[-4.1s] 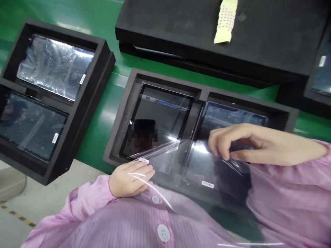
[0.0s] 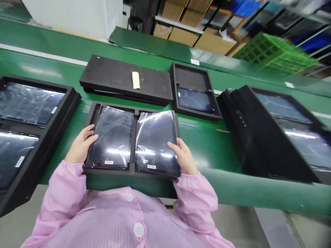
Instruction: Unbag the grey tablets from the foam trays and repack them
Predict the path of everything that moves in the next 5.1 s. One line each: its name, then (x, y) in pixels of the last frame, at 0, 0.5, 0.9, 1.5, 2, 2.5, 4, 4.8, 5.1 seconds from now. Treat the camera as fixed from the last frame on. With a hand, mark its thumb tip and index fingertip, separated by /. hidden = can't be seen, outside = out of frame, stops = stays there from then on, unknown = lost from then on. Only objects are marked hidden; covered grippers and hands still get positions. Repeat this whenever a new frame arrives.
grey tablet: (111, 137) (98, 139) (108, 132) (131, 115) (138, 116) (148, 126) (150, 127) (132, 117) (133, 122)
grey tablet: (157, 142) (128, 140) (112, 125) (131, 131) (129, 118) (138, 127) (140, 127) (127, 118) (128, 122)
clear plastic tablet wrap: (111, 137) (98, 140) hidden hidden hidden (153, 128) hidden hidden hidden
clear plastic tablet wrap: (157, 142) (128, 139) (112, 125) (131, 133) (126, 120) (132, 130) (133, 130) hidden hidden
left hand: (99, 135)/(95, 126) (101, 133)/(101, 132) (104, 133)/(97, 126) (112, 130)/(110, 127) (120, 66)/(131, 88) (136, 76)/(138, 99) (135, 81)/(141, 101) (117, 60)/(130, 78) (120, 59)/(135, 78)
right hand: (169, 142)/(172, 143) (144, 136)/(144, 136) (128, 132)/(137, 136) (140, 133)/(140, 132) (140, 168)/(134, 118) (153, 140)/(147, 130) (140, 161)/(149, 119) (128, 160)/(136, 120) (134, 143)/(131, 122)

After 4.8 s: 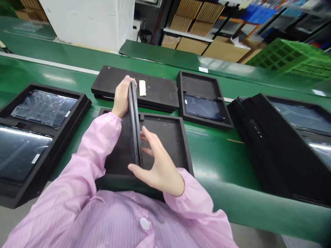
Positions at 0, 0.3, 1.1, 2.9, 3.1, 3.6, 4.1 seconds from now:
grey tablet: (136, 123) (137, 127) (141, 124) (146, 122) (146, 123) (145, 127) (145, 131)
grey tablet: (131, 124) (133, 127) (135, 125) (139, 123) (140, 124) (138, 128) (139, 131)
clear plastic tablet wrap: hidden hidden hidden (151, 120) (150, 120) (149, 126) (149, 129)
right hand: (130, 164)/(139, 126) (137, 147)/(135, 128) (144, 143)/(139, 126) (146, 165)/(143, 132) (149, 161)/(145, 129) (150, 159)/(144, 131) (150, 159)/(145, 133)

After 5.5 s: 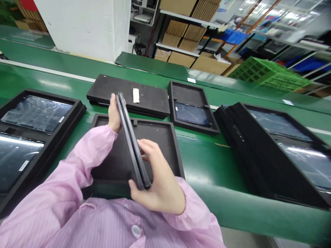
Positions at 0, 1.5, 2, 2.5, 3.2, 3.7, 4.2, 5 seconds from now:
grey tablet: (136, 140) (137, 122) (136, 120) (133, 119) (149, 142) (149, 145) (151, 148) (153, 151)
grey tablet: (130, 142) (132, 124) (131, 121) (128, 120) (143, 141) (143, 144) (145, 147) (147, 149)
right hand: (135, 182)/(134, 142) (139, 147)/(138, 138) (140, 146)/(136, 131) (144, 142)/(134, 130) (146, 131)/(158, 102) (143, 137)/(153, 105) (152, 138)/(156, 110) (156, 141)/(161, 119)

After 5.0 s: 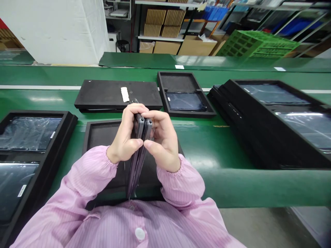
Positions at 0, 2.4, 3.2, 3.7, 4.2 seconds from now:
grey tablet: (142, 153) (122, 139) (123, 131) (120, 128) (120, 130)
clear plastic tablet wrap: hidden (125, 136) (84, 160) (76, 156) (113, 130)
left hand: (145, 142)/(146, 115) (118, 155)/(120, 138) (117, 151)/(116, 138) (117, 149)/(115, 140) (118, 146)/(116, 136)
right hand: (143, 142)/(144, 118) (142, 140)/(145, 140) (105, 187)/(108, 190) (97, 188)/(101, 188) (133, 146)/(132, 147)

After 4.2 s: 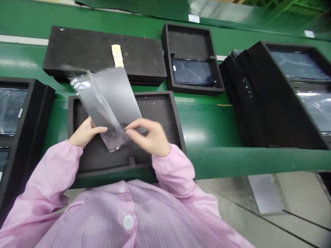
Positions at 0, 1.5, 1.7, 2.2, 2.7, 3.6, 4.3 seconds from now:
grey tablet: (110, 109) (186, 112) (164, 121) (160, 122) stops
grey tablet: hidden (99, 123) (103, 123) (111, 123) (112, 124) (107, 123) (114, 131)
clear plastic tablet wrap: (98, 110) (186, 112) (164, 121) (160, 122) stops
clear plastic tablet wrap: hidden (99, 123) (103, 123) (111, 123) (77, 126) (107, 123) (114, 131)
left hand: (109, 128)/(107, 115) (92, 136)/(94, 126) (95, 137)/(98, 127) (98, 142)/(103, 132) (100, 144)/(104, 131) (97, 140)/(100, 128) (82, 130)/(97, 123)
right hand: (128, 130)/(126, 131) (189, 131)/(193, 120) (157, 138)/(156, 127) (135, 123)/(135, 123) (85, 162)/(88, 166) (146, 130)/(149, 121) (109, 165)/(95, 159)

